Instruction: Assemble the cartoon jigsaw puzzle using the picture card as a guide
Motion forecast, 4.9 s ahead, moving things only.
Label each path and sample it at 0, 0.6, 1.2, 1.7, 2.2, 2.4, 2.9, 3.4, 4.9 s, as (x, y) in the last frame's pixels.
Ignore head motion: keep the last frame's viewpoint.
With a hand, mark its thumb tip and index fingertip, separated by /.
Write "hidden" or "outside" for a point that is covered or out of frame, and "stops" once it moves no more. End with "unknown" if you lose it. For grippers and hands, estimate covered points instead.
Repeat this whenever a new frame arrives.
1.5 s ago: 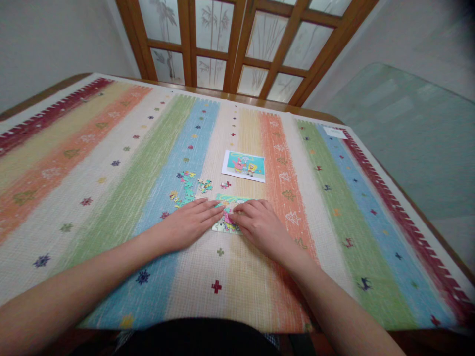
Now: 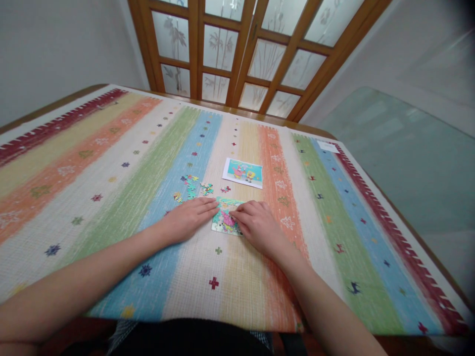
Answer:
green and pink jigsaw piece: hidden hidden (189, 208) (195, 208) (200, 208) (218, 212) (238, 213) (236, 207) (232, 211)
left hand: (204, 218)/(219, 212) (204, 222)/(220, 215) (171, 181)/(175, 180) (192, 216)/(193, 209) (201, 209)/(197, 209) (218, 213)/(215, 214) (235, 223)/(236, 219) (219, 224)/(230, 220) (217, 232)/(231, 224)
right hand: (236, 219)/(230, 216) (236, 222)/(232, 220) (238, 218)/(232, 215) (238, 218)/(232, 218) (238, 217)/(232, 213) (233, 220)/(226, 218) (237, 214)/(234, 216) (238, 208)/(238, 207) (235, 211)/(234, 211)

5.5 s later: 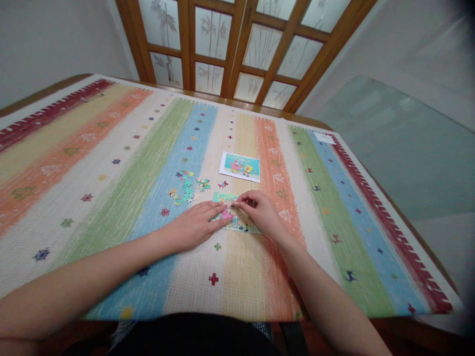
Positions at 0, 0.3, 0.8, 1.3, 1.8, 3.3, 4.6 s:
green and pink jigsaw piece: (232, 205) (240, 201) (225, 179) (221, 179) (221, 180) (230, 178) (226, 180)
left hand: (216, 228)/(230, 220) (218, 218)/(227, 213) (220, 198)/(225, 189) (219, 200)/(223, 188) (218, 201)/(223, 189) (220, 190)/(222, 185) (222, 185)/(217, 181)
right hand: (234, 202)/(237, 206) (242, 198)/(242, 201) (228, 175)/(228, 178) (222, 177)/(223, 179) (221, 178)/(222, 179) (235, 178)/(231, 180) (230, 183)/(227, 181)

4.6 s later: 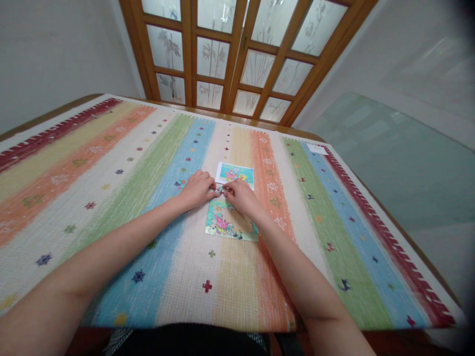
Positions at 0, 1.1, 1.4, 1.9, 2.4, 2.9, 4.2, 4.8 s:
green and pink jigsaw piece: (222, 189) (222, 192) (222, 192) (228, 191) (227, 210) (228, 211) (225, 212) (228, 216)
pink jigsaw piece: (218, 191) (218, 193) (218, 193) (225, 192) (225, 211) (224, 210) (222, 211) (224, 214)
left hand: (219, 194)/(214, 190) (218, 196)/(216, 191) (217, 196)/(216, 192) (224, 194)/(224, 194) (221, 212)/(222, 216) (211, 216)/(220, 211) (213, 205)/(223, 198) (223, 211)/(224, 210)
right hand: (226, 191)/(223, 190) (226, 195)/(225, 194) (225, 195)/(225, 195) (230, 190)/(230, 190) (228, 207)/(226, 209) (235, 215)/(231, 209) (249, 203)/(241, 198) (232, 219)/(229, 220)

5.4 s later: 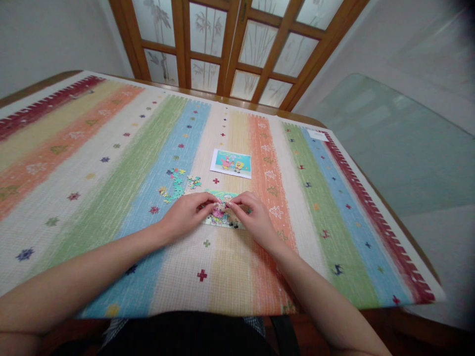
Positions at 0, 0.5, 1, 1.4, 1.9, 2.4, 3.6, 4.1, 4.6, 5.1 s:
left hand: (216, 206)/(218, 206) (216, 217)/(222, 200) (217, 211)/(222, 204) (222, 211)/(220, 213) (220, 207)/(217, 213) (216, 203)/(219, 205) (214, 211)/(219, 207) stops
right hand: (229, 204)/(230, 209) (228, 203)/(228, 207) (223, 205)/(225, 209) (223, 207)/(224, 212) (223, 210)/(226, 217) (225, 206)/(226, 212) (226, 204)/(229, 209) (229, 217)/(223, 211) (231, 212)/(225, 208) (230, 211)/(224, 208)

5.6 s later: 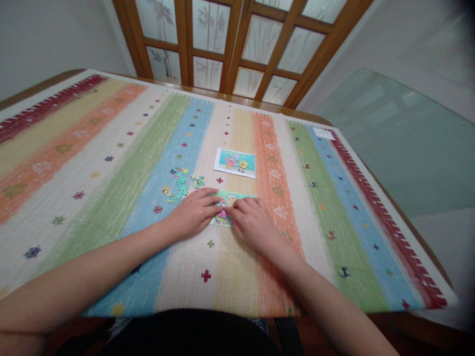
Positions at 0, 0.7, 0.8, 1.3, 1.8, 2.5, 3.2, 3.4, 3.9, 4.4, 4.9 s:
turquoise multicolored jigsaw piece: (173, 172) (173, 172) (173, 172) (175, 173) (179, 171) (223, 201) (227, 207) (226, 207) (228, 206) (224, 209) (227, 217)
left hand: (215, 213)/(224, 211) (167, 165)/(172, 164) (167, 170)/(170, 168) (177, 177)/(179, 172) (180, 171)/(179, 173) (219, 203)/(221, 201) (224, 217)/(225, 204) (225, 211)/(227, 205) (227, 208)/(222, 209) (226, 206)/(222, 216) (227, 220)/(220, 228)
right hand: (231, 216)/(227, 214) (235, 214)/(229, 213) (235, 214)/(230, 214) (235, 213)/(231, 215) (236, 212)/(231, 214) (236, 209)/(230, 208) (230, 206)/(231, 213) (230, 205)/(230, 212) (231, 204)/(233, 219) (227, 209)/(230, 215) (228, 212)/(230, 221)

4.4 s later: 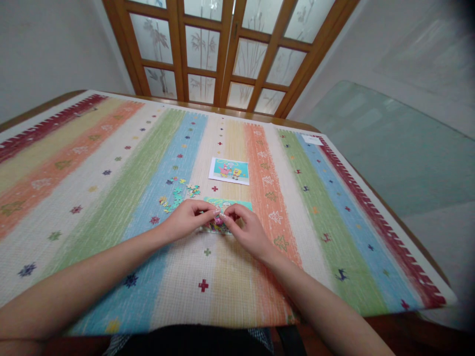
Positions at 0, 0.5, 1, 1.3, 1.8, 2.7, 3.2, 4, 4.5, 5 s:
turquoise multicolored jigsaw piece: (218, 217) (222, 224) (211, 208) (214, 205) (214, 205) (204, 190) (197, 179) (163, 180) hidden hidden
left hand: (220, 213)/(218, 224) (222, 227)/(216, 236) (213, 208)/(209, 210) (215, 206)/(212, 208) (214, 206)/(210, 208) (215, 206)/(210, 208) (199, 181)/(193, 188) (164, 181)/(164, 183) (174, 181)/(173, 178) (175, 175)/(171, 178)
right hand: (222, 216)/(225, 222) (223, 219)/(225, 228) (232, 212)/(230, 217) (221, 227)/(221, 230) (219, 229)/(218, 230) (218, 228)/(219, 229) (220, 229)/(217, 228) (218, 223)/(218, 210) (229, 213)/(227, 202) (239, 205)/(235, 196)

